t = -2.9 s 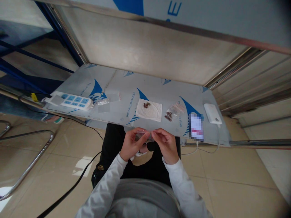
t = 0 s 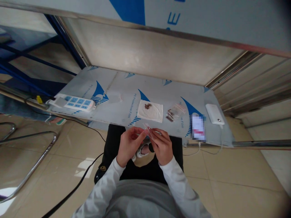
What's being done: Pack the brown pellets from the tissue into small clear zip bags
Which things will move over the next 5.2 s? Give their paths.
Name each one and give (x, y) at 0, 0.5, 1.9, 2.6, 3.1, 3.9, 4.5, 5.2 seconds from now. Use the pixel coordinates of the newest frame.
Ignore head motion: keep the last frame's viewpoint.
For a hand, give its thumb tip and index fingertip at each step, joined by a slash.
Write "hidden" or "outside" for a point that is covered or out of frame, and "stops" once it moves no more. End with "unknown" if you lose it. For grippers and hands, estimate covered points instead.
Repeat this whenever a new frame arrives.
small clear zip bag: (143, 128) (139, 133) (128, 141) (135, 134) (131, 136) (132, 132) (129, 132) (137, 130)
left hand: (146, 132)/(144, 133) (143, 137)/(143, 139) (136, 141)/(134, 136) (141, 134)/(141, 128) (139, 135)/(136, 131) (139, 133)/(137, 128) (138, 132)/(136, 128) (143, 129)/(141, 125)
right hand: (151, 137)/(146, 130) (147, 136)/(144, 133) (145, 107)/(145, 107) (137, 135)/(137, 136) (152, 112)/(148, 110) (137, 125)/(136, 125) (144, 114)/(145, 115) (149, 108)/(149, 106)

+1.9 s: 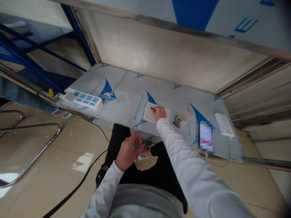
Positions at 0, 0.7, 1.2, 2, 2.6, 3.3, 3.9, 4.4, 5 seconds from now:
small clear zip bag: (137, 145) (145, 138) (140, 141) (141, 137) (138, 136) (146, 135) (142, 135) (142, 135) (146, 136)
brown pellets: (153, 110) (156, 111) (156, 111) (156, 110) (156, 110) (157, 109) (157, 109) stops
left hand: (143, 145)/(141, 139) (148, 139)/(149, 132) (146, 139)/(144, 135) (146, 137)/(145, 132) (145, 136)/(143, 132) (151, 134)/(149, 129) (148, 134)/(146, 130) (149, 133)/(147, 129) (151, 135)/(149, 131)
right hand: (152, 110)/(152, 110) (145, 140)/(145, 140) (158, 116)/(155, 114) (145, 129)/(144, 129) (152, 118)/(152, 119) (156, 111)/(156, 109) (158, 111)/(156, 110) (159, 114)/(157, 111) (156, 116)/(155, 114)

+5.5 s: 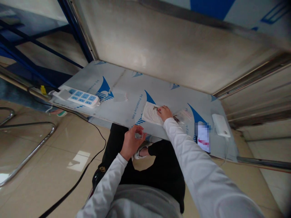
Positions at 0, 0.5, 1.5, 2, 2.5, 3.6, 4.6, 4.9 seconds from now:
small clear zip bag: (138, 136) (149, 138) (161, 130) (164, 119) (159, 124) (161, 128) (159, 133) (157, 133)
brown pellets: (157, 109) (158, 114) (162, 136) (165, 123) (160, 129) (161, 133) (158, 138) (156, 137)
left hand: (145, 134)/(143, 130) (153, 139)/(153, 134) (161, 126)/(160, 124) (167, 112)/(165, 113) (160, 116)/(159, 117) (164, 121)/(163, 122) (163, 129)/(162, 128) (159, 127)/(157, 128)
right hand: (158, 112)/(157, 111) (153, 135)/(150, 134) (167, 127)/(164, 125) (169, 113)/(167, 113) (167, 118)/(164, 118) (166, 122)/(165, 122) (165, 129)/(163, 128) (165, 129)/(162, 128)

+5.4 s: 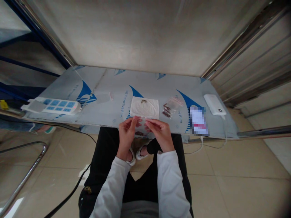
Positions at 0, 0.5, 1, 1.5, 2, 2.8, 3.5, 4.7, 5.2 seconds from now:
small clear zip bag: (142, 127) (170, 105) stops
small clear zip bag: (104, 97) (104, 99) (104, 101) (140, 115) (142, 112) (145, 119) (148, 121) (140, 122) (136, 121)
brown pellets: (141, 133) (165, 108) stops
left hand: (138, 117)/(141, 119) (112, 100)/(109, 97) (112, 98)/(111, 98) (145, 115)/(148, 115) (147, 116)/(149, 116) (144, 120)/(143, 125) (153, 128)/(149, 111) (145, 120)/(143, 117) (140, 119)/(137, 115)
right hand: (147, 122)/(146, 120) (177, 101)/(187, 99) (157, 115)/(156, 114) (144, 112)/(142, 112) (149, 113)/(144, 116) (147, 118)/(149, 113) (153, 118)/(149, 115) (149, 104)/(146, 103) (146, 101)/(144, 102)

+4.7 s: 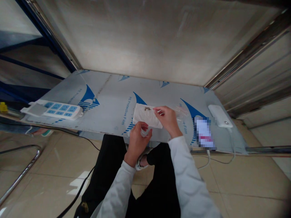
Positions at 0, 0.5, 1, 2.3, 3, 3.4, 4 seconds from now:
small clear zip bag: (145, 131) (139, 131) (139, 131) (141, 132) (137, 130) (132, 129) (131, 130)
left hand: (150, 131)/(147, 127) (145, 129)/(142, 125) (145, 128)/(142, 125) (146, 131)/(145, 126) (143, 128)/(139, 124) (138, 127)/(134, 124) (137, 127)/(134, 123)
right hand: (154, 114)/(151, 111) (150, 109)/(148, 109) (149, 110)/(149, 108) (142, 131)/(142, 129) (148, 112)/(147, 110) (146, 107)/(145, 107) (141, 109)/(140, 108)

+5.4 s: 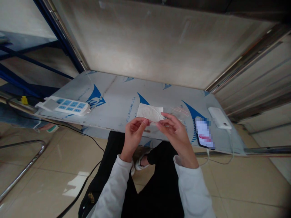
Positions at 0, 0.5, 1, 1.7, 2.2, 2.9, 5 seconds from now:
small clear zip bag: (152, 127) (154, 132) (154, 133) (155, 135) (159, 133) (175, 115) hidden
bunch of filled clear zip bags: (175, 115) (175, 115) (175, 115) (175, 115) (175, 115) (175, 115) (115, 106)
brown pellets: (170, 117) (170, 117) (170, 117) (170, 117) (170, 117) (170, 117) (111, 109)
left hand: (147, 121)/(148, 121) (154, 126)/(153, 125) (155, 127)/(154, 126) (156, 127)/(157, 128) (156, 124)/(159, 129) (143, 118)/(146, 121) (105, 123)/(112, 122)
right hand: (157, 125)/(158, 117) (157, 126)/(156, 124) (159, 127)/(158, 125) (161, 128)/(161, 130) (165, 127)/(165, 128) (178, 111)/(191, 108) (117, 100)/(123, 98)

